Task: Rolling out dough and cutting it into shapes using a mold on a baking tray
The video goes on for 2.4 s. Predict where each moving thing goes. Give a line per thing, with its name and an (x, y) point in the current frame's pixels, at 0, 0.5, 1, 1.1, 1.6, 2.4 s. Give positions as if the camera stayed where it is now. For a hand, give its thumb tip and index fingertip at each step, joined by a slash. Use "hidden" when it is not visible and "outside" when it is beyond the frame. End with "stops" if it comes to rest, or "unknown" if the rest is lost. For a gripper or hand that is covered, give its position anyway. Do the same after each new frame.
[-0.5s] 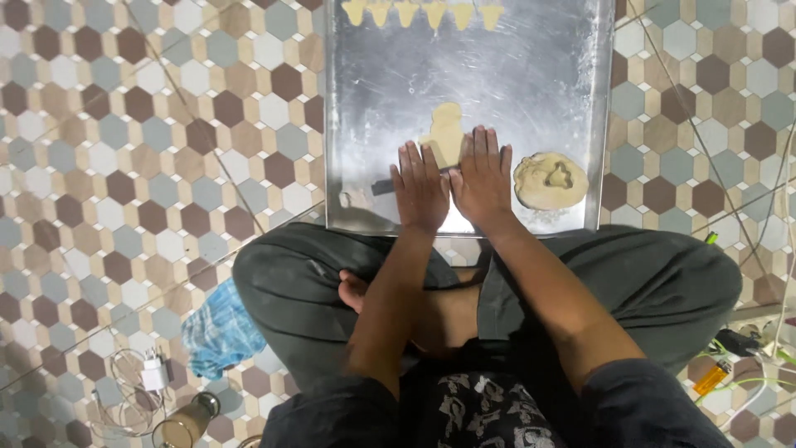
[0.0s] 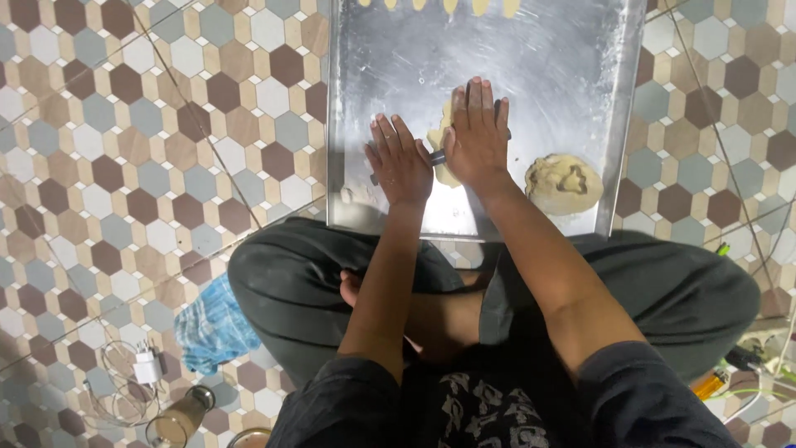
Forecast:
dark thin rolling pin: (440, 157) (435, 134) (440, 160) (444, 164) (445, 162) (439, 137)
left hand: (417, 142)/(392, 117) (413, 101)/(392, 72) (429, 145)/(403, 118) (438, 165)/(412, 137) (438, 142)/(415, 115) (432, 109)/(414, 75)
right hand: (448, 131)/(462, 88) (430, 75)/(453, 35) (450, 127)/(470, 91) (457, 145)/(476, 113) (458, 132)/(483, 103) (450, 91)/(477, 55)

